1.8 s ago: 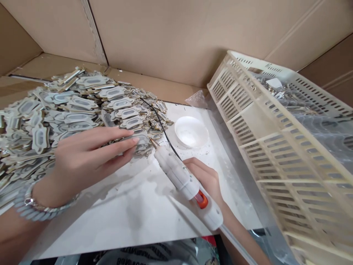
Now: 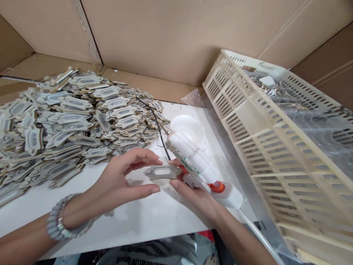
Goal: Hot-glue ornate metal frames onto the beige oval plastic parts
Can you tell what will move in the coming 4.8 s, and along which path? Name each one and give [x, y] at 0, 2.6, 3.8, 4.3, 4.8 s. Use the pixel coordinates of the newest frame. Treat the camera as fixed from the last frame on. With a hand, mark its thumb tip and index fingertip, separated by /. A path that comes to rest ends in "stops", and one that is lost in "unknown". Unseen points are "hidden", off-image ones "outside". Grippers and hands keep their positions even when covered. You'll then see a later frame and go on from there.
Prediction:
white hot glue gun: [200, 168] [179, 191] [207, 160] [206, 160] [209, 157]
ornate metal frame with oval insert: [163, 172] [127, 152] [51, 58] hidden hidden
left hand: [158, 183]/[158, 163] [133, 145]/[138, 147] [74, 64]/[39, 45] unknown
right hand: [165, 178]/[173, 175] [172, 178]/[167, 186] [184, 160]/[193, 174] [183, 159]/[190, 171] [189, 157]/[189, 167]

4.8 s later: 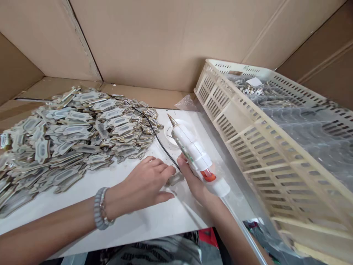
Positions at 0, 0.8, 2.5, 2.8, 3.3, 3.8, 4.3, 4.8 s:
white hot glue gun: [197, 156] [174, 174] [180, 166] [179, 166] [187, 162] [184, 174] [161, 184] [162, 184]
ornate metal frame with oval insert: [175, 179] [129, 143] [150, 172] [151, 175] [153, 170] [117, 144] [119, 150] [120, 153]
left hand: [170, 194]/[169, 179] [126, 145]/[122, 138] [142, 178]/[136, 162] [143, 182]/[133, 167] [153, 180]/[153, 166] [110, 138]/[123, 136] [120, 145]/[128, 140] [123, 145]/[129, 142]
right hand: [178, 157]/[180, 167] [171, 172]/[170, 177] [154, 176]/[164, 176] [152, 180]/[162, 178] [156, 176]/[161, 173] [164, 175]/[165, 175] [159, 176]/[156, 182] [161, 175]/[157, 182]

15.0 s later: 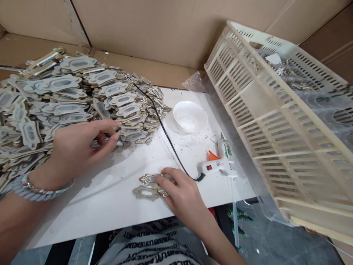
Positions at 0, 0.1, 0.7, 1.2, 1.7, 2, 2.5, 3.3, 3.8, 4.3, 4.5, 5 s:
ornate metal frame: [150, 180] [151, 179] [152, 177] [152, 177] [152, 177] [152, 177] [149, 178] [154, 172] [154, 172] [154, 172] [154, 172] [144, 178]
ornate metal frame: hidden hidden [168, 175] [164, 159] [161, 158] [162, 157] [171, 154] [171, 154] [171, 154] [171, 154] [171, 154] [158, 158]
ornate metal frame: hidden hidden hidden [174, 184] hidden hidden hidden hidden [176, 188] [172, 191] hidden hidden
stack of translucent oval plastic parts: hidden hidden hidden hidden hidden hidden hidden hidden hidden [79, 178] [94, 178] hidden
left hand: [116, 132]/[119, 125] [117, 132]/[119, 126] [117, 133]/[119, 125] [118, 135]/[118, 125] [119, 134]/[118, 124] [118, 133]/[118, 123] [117, 133]/[117, 121] [118, 134]/[118, 121] [116, 131]/[114, 120] [92, 177]/[100, 164] [89, 189]/[96, 176] [113, 182]/[114, 169]
right hand: [169, 184]/[154, 180] [173, 186]/[156, 183] [175, 177]/[165, 163] [180, 173]/[173, 171] [157, 173]/[158, 166] [159, 173]/[159, 162] [151, 182]/[151, 176] [159, 173]/[155, 168] [182, 191]/[176, 186] [179, 186]/[173, 181] [164, 184]/[162, 171] [145, 189]/[147, 173]

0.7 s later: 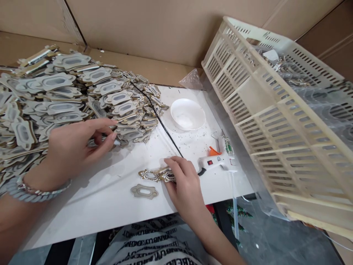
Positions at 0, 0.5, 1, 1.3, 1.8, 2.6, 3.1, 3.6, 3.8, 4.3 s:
ornate metal frame: [149, 175] [149, 175] [149, 175] [149, 175] [147, 176] [151, 170] [151, 170] [151, 170] [151, 170] [142, 177]
ornate metal frame: [165, 173] [162, 158] [158, 156] [159, 155] [169, 152] [169, 152] [169, 152] [169, 152] [169, 152] [155, 156]
ornate metal frame: hidden [172, 182] hidden hidden hidden hidden [174, 187] [170, 189] hidden hidden
stack of translucent oval plastic parts: hidden hidden hidden hidden hidden hidden hidden [75, 178] [90, 178] hidden
left hand: [113, 132]/[115, 124] [114, 134]/[115, 125] [115, 133]/[114, 123] [114, 132]/[114, 122] [113, 132]/[113, 120] [114, 133]/[114, 120] [112, 130]/[110, 119] [89, 177]/[96, 164] [86, 189]/[93, 176] [111, 182]/[111, 168]
right hand: [173, 175]/[163, 162] [178, 171]/[170, 169] [155, 171]/[156, 165] [157, 172]/[157, 160] [149, 180]/[149, 175] [156, 171]/[153, 166] [180, 189]/[174, 184] [177, 184]/[171, 179] [162, 183]/[160, 170] [143, 188]/[145, 172]

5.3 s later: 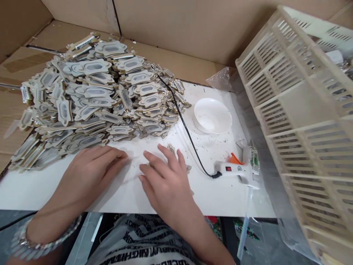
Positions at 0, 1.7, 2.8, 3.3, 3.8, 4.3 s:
stack of translucent oval plastic parts: hidden hidden [145, 190] [227, 169] [149, 194] [143, 198]
left hand: [124, 159]/[124, 161] [105, 168]/[115, 153] [143, 210]/[147, 189] unknown
right hand: [143, 171]/[140, 169] [145, 173]/[131, 172] [160, 204]/[152, 203] [257, 176]/[252, 168] [166, 216]/[159, 208] [165, 229]/[149, 212]

